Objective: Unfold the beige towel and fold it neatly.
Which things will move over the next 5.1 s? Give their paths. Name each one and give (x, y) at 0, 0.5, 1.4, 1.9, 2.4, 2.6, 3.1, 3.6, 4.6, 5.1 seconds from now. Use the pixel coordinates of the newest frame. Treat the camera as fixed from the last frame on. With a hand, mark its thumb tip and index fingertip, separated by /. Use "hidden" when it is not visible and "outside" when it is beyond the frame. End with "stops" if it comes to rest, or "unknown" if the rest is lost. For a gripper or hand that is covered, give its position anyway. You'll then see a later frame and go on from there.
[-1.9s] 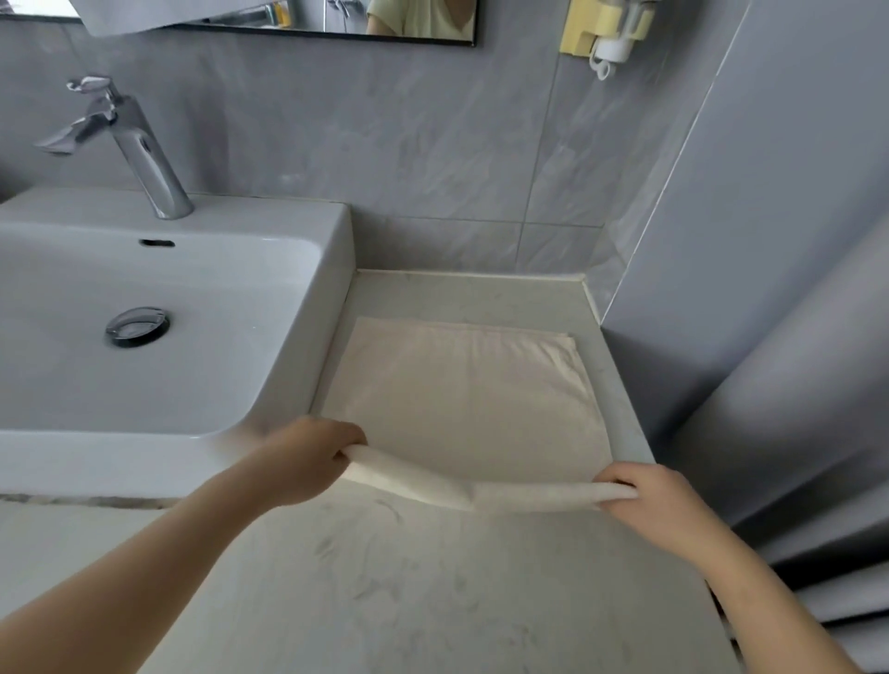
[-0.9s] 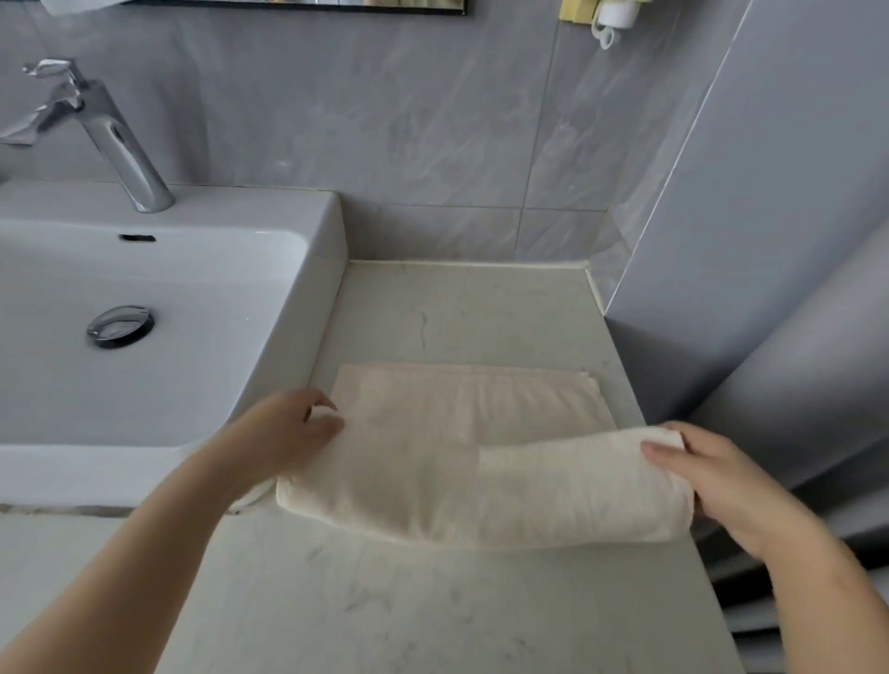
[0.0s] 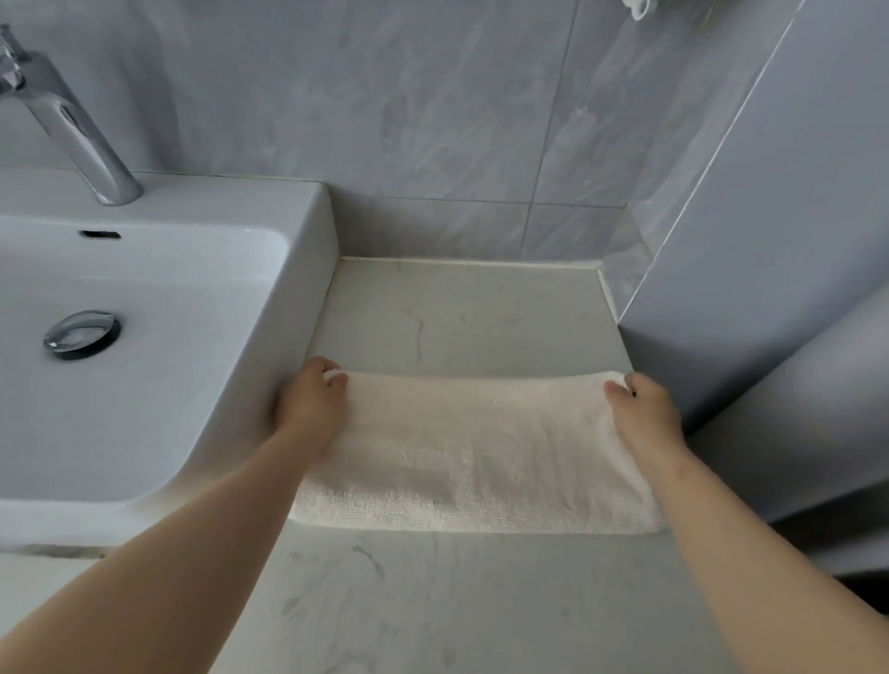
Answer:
beige towel: (475, 452) (476, 446) (474, 445) (475, 450) (475, 450) (478, 456) (480, 368) (474, 302) (476, 293) (476, 293)
left hand: (336, 370)/(339, 371) (337, 361)/(337, 371) (327, 375)/(328, 349) (407, 417)/(386, 377) (352, 431)/(327, 398) (358, 439)/(321, 402) (364, 322)/(358, 294) (369, 266)/(357, 233) (229, 365)/(222, 330) outside
right hand: (615, 384)/(630, 400) (613, 374)/(610, 391) (597, 366)/(624, 342) (538, 408)/(550, 369) (582, 431)/(616, 400) (595, 449)/(640, 432) (586, 340)/(598, 341) (579, 281)/(589, 255) (285, 357)/(284, 317) outside

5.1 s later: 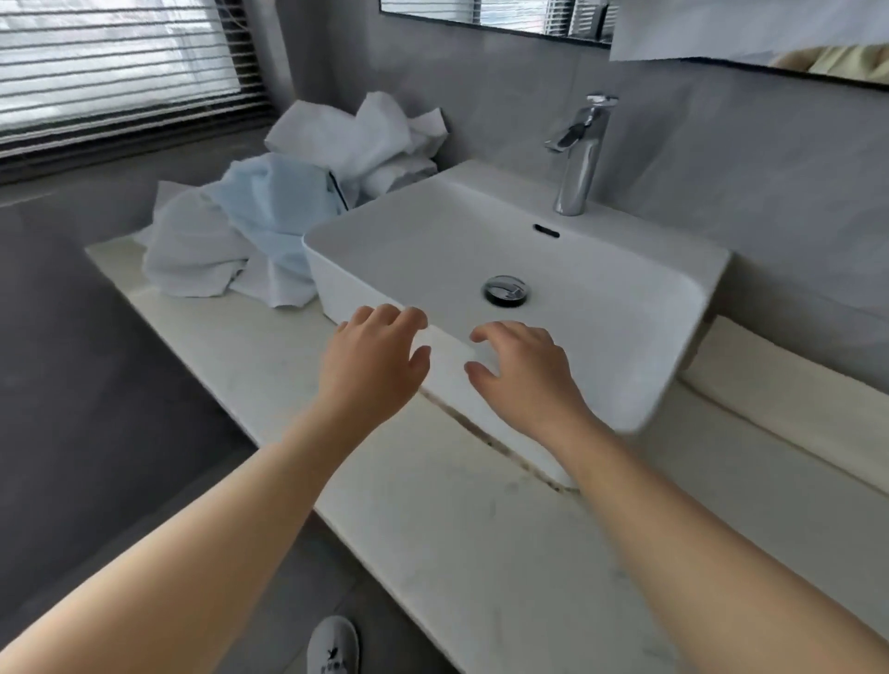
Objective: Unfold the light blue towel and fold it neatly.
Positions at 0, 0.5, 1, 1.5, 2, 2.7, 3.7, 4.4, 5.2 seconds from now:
light blue striped towel: (281, 206) (281, 206) (281, 206) (284, 215) (240, 212) (312, 408) outside (748, 547) (784, 580)
left hand: (425, 339)/(419, 315) (247, 296)/(248, 277) (219, 261)/(219, 247) (230, 253)/(227, 240) (154, 214)/(176, 225) (287, 371)/(300, 366) (731, 625)/(710, 586) (713, 464)/(698, 486) (774, 571)/(751, 523)
right hand: (468, 354)/(468, 326) (277, 303)/(283, 286) (248, 259)/(250, 244) (275, 215)/(293, 201) (247, 191)/(232, 191) (335, 363)/(298, 378) outside (836, 548)/(836, 534) outside

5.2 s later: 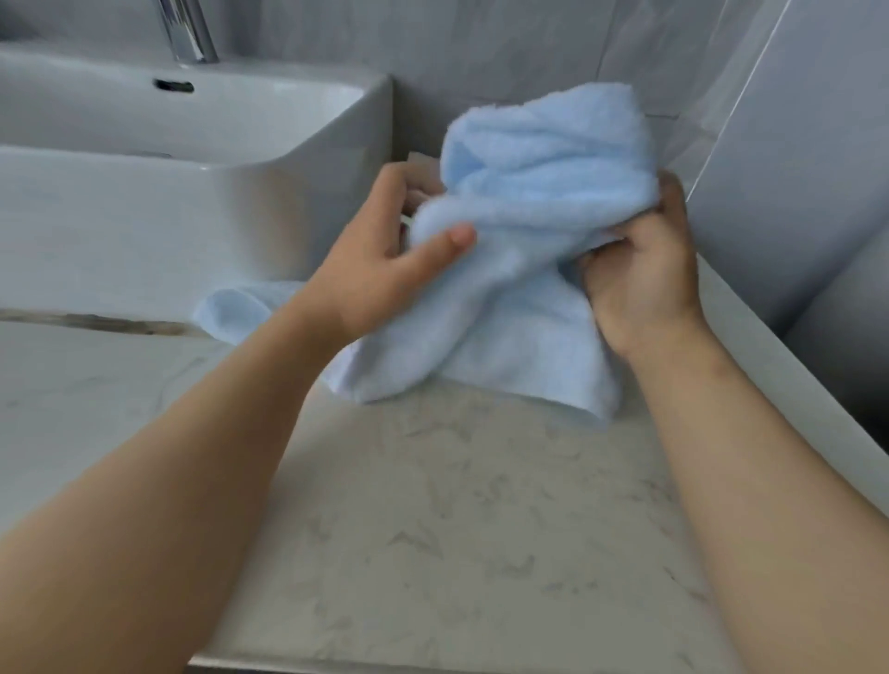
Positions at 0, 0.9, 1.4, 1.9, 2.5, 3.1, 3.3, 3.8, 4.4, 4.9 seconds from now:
light blue striped towel: (507, 257) (490, 308) (472, 344) (482, 366) (488, 367) (481, 427) (474, 427) (483, 449) (480, 429) (475, 427)
left hand: (476, 214)/(450, 203) (386, 269)/(395, 251) (427, 248)/(446, 197) (374, 211)/(408, 199) (444, 276)/(396, 310) (466, 314)/(487, 316) (438, 235)/(451, 258) (498, 355)/(485, 310) (480, 297)/(476, 252) (418, 315)/(427, 308)
right hand: (579, 201)/(618, 191) (626, 227)/(634, 189) (516, 317)/(475, 300) (532, 326)/(528, 259) (621, 203)/(655, 167) (522, 290)/(532, 225) (519, 316)/(504, 273) (527, 318)/(524, 293) (515, 308)/(516, 274) (514, 321)/(526, 340)

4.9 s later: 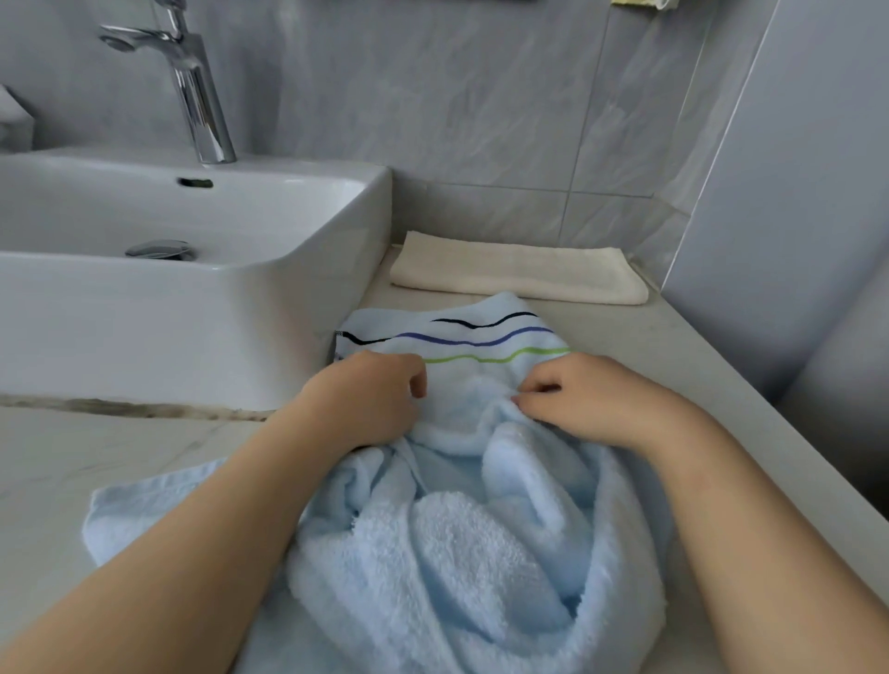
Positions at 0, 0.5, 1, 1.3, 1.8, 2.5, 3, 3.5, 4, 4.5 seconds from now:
light blue striped towel: (472, 507) (470, 501) (471, 498) (469, 501) (477, 493) (474, 498) (474, 502) (473, 498) (483, 492) (484, 479)
left hand: (413, 391)/(423, 383) (452, 401)/(437, 342) (452, 395)/(436, 357) (453, 393)/(438, 355) (453, 396)/(440, 358) (452, 395)/(439, 358) (452, 393)/(441, 353) (452, 394)/(441, 355) (452, 386)/(440, 347) (456, 395)/(448, 355)
right hand: (507, 397)/(520, 414) (552, 371)/(549, 363) (491, 363)/(475, 345) (466, 385)/(452, 377) (564, 363)/(559, 356) (514, 375)/(523, 362) (512, 388)/(484, 387) (532, 371)/(518, 390) (549, 349)/(540, 343) (520, 372)/(533, 344)

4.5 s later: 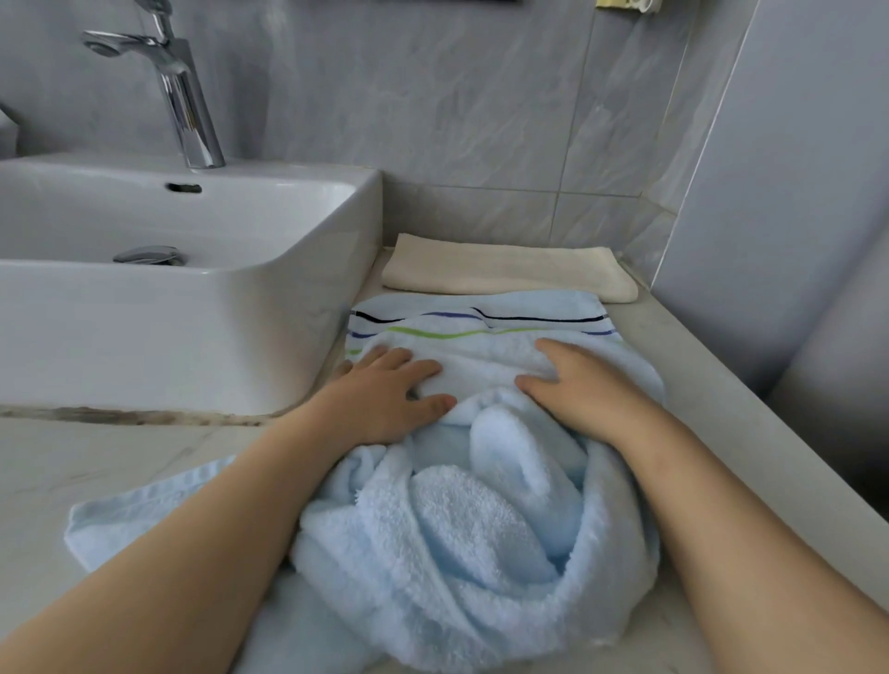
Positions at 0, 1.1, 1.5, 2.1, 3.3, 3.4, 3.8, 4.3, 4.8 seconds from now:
light blue striped towel: (479, 479) (469, 521) (444, 604) (608, 566) (559, 551) (555, 546) (535, 570) (519, 592) (538, 601)
left hand: (450, 396)/(441, 356) (352, 542)/(381, 501) (342, 488)/(363, 454) (577, 667)/(590, 592) (473, 518)/(491, 463) (413, 510)/(434, 464) (309, 516)/(375, 441) (324, 536)/(362, 548) outside
right hand: (513, 372)/(526, 343) (594, 511)/(586, 470) (531, 596)/(500, 490) (751, 488)/(779, 539) (608, 504)/(606, 540) (643, 489)/(640, 536) (698, 515)/(684, 528) (682, 513)/(668, 543) (689, 534)/(692, 567)

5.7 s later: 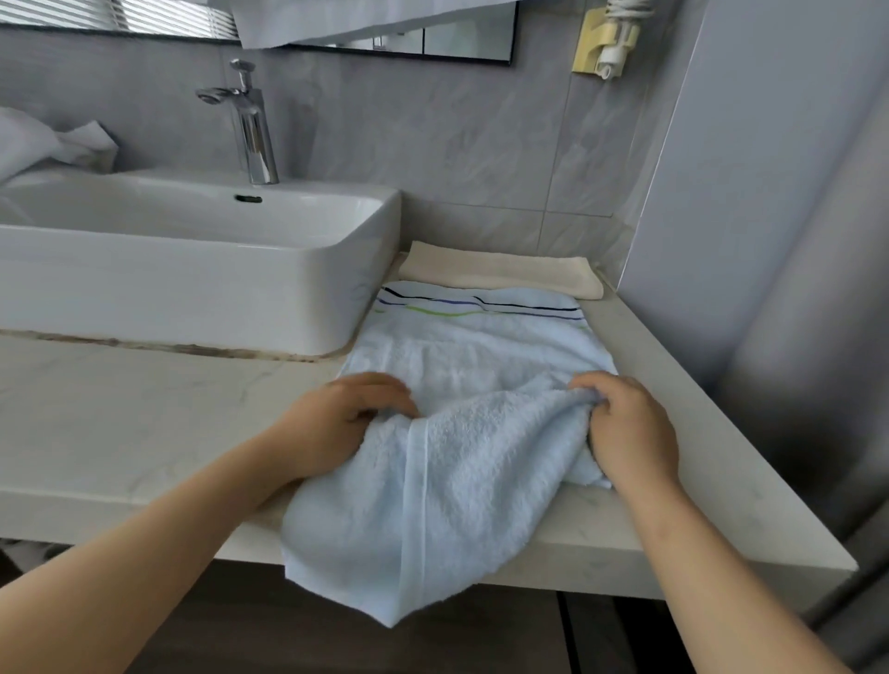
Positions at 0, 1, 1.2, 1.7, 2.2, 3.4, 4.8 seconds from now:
light blue striped towel: (465, 424) (462, 402) (467, 393) (481, 392) (487, 376) (476, 423) (492, 415)
left hand: (375, 413)/(429, 409) (369, 389)/(376, 391) (375, 404)/(373, 400) (426, 376)/(379, 278) (388, 260)/(397, 263) (452, 373)/(447, 366) (471, 378)/(477, 370)
right hand: (605, 399)/(567, 375) (573, 390)/(577, 398) (566, 388)/(568, 378) (553, 378)/(553, 391) (609, 281)/(603, 273) (556, 330)/(560, 331) (591, 257)/(604, 233)

